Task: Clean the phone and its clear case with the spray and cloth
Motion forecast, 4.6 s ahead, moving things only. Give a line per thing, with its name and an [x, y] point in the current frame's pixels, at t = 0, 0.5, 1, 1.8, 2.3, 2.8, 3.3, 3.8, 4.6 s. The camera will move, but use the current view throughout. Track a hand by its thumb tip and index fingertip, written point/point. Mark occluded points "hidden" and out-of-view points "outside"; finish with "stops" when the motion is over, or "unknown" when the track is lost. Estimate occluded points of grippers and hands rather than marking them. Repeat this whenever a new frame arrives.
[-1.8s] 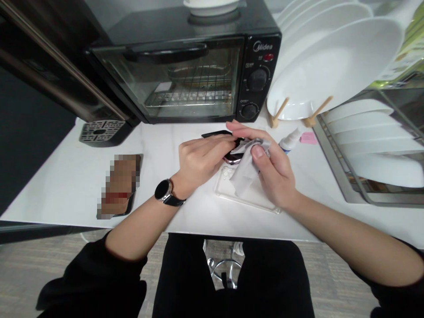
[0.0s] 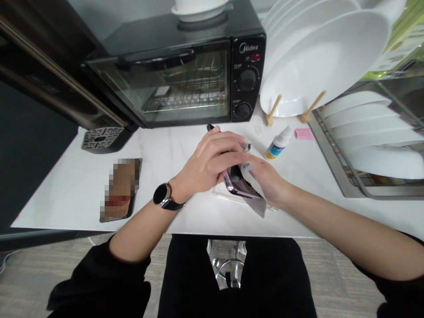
pink smartphone with black screen: [235, 172] [232, 182] [216, 153] [227, 166] [226, 166] [218, 153] [225, 165] stops
light gray cleaning cloth: [251, 189] [257, 211] [271, 157] [214, 149] [212, 142] [214, 160] [219, 138] [217, 138] [214, 138]
left hand: [232, 168]/[246, 158] [239, 186]/[258, 150] [192, 123]/[240, 122] [208, 133]/[235, 131] [208, 136]/[232, 131] [196, 127]/[225, 122] [209, 130]/[234, 129] [208, 129]/[233, 127] [206, 131]/[229, 130]

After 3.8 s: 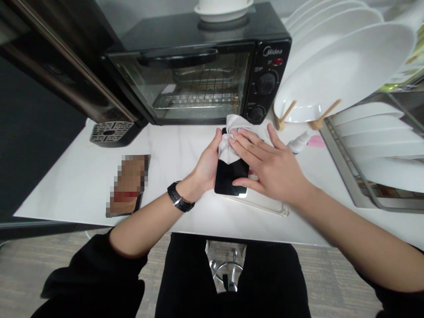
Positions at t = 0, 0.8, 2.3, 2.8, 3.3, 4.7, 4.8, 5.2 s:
pink smartphone with black screen: [233, 164] [234, 166] [228, 156] [233, 163] stops
light gray cleaning cloth: [234, 139] [231, 139] [226, 173] [228, 152] [237, 138] [240, 138] [235, 140] [238, 162]
left hand: [222, 130]/[247, 129] [219, 131]/[242, 131] [209, 135]/[242, 139] [217, 133]/[248, 139] [224, 131]/[245, 133] [223, 133]/[242, 129] [222, 135]/[243, 133] [221, 131]/[249, 132]
right hand: [229, 185]/[227, 139] [223, 197]/[218, 142] [224, 258]/[221, 182] [204, 232]/[219, 162] [215, 191]/[229, 139] [215, 185]/[232, 136] [210, 192]/[225, 141] [224, 224]/[236, 166]

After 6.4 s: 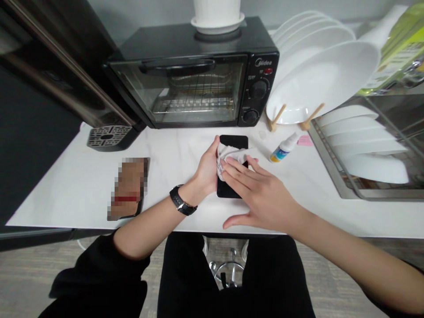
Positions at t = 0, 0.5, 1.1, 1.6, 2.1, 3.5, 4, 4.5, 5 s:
pink smartphone with black screen: [233, 166] [232, 165] [230, 157] [233, 167] [234, 166] [234, 169] [231, 162] [235, 171] [233, 161]
light gray cleaning cloth: [232, 158] [235, 147] [233, 179] [230, 153] [242, 154] [234, 153] [237, 175] [233, 148] [234, 183]
left hand: [220, 137]/[247, 141] [220, 134]/[242, 132] [212, 133]/[239, 133] [220, 137]/[245, 137] [223, 138]/[247, 137] [224, 139]/[248, 140] [216, 134]/[243, 135] [224, 138]/[243, 137] [217, 134]/[243, 139]
right hand: [220, 231]/[220, 172] [228, 197]/[233, 146] [232, 238]/[231, 183] [215, 220]/[218, 163] [231, 203]/[234, 153] [215, 218]/[221, 163] [234, 236]/[236, 182] [221, 198]/[226, 146] [230, 248]/[231, 192]

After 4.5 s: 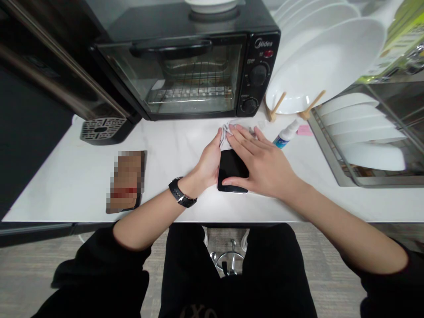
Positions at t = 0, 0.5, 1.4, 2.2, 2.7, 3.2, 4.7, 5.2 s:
pink smartphone with black screen: [234, 162] [231, 151] [234, 158] [233, 163] [236, 154] [235, 168] [234, 135] [263, 185]
light gray cleaning cloth: [232, 137] [233, 173] [231, 158] [232, 137] [238, 179] [234, 138] hidden [213, 151]
left hand: [222, 128]/[241, 127] [214, 124]/[241, 129] [221, 127]/[247, 131] [224, 128]/[246, 129] [222, 126]/[251, 132] [229, 127]/[248, 129] [204, 103]/[239, 96] [240, 199]/[238, 168]
right hand: [220, 188]/[224, 136] [230, 236]/[230, 182] [216, 225]/[220, 170] [217, 185]/[224, 136] [234, 219]/[232, 180] [221, 184]/[226, 135] [241, 180]/[239, 142] [276, 200]/[269, 175]

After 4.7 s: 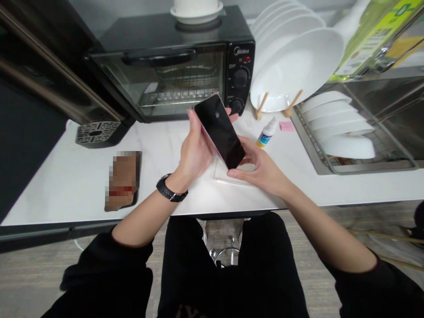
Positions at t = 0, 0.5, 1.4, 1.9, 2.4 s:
pink smartphone with black screen: [219, 132] [249, 176] [247, 176] stops
left hand: [190, 104]/[222, 97] [230, 190]/[227, 162] [225, 188]/[235, 154] [227, 184]/[234, 154] [227, 182]/[238, 154]
right hand: [226, 171]/[226, 138] [261, 190]/[255, 167] [253, 188]/[253, 165] [248, 192]/[252, 167] [247, 192]/[252, 167]

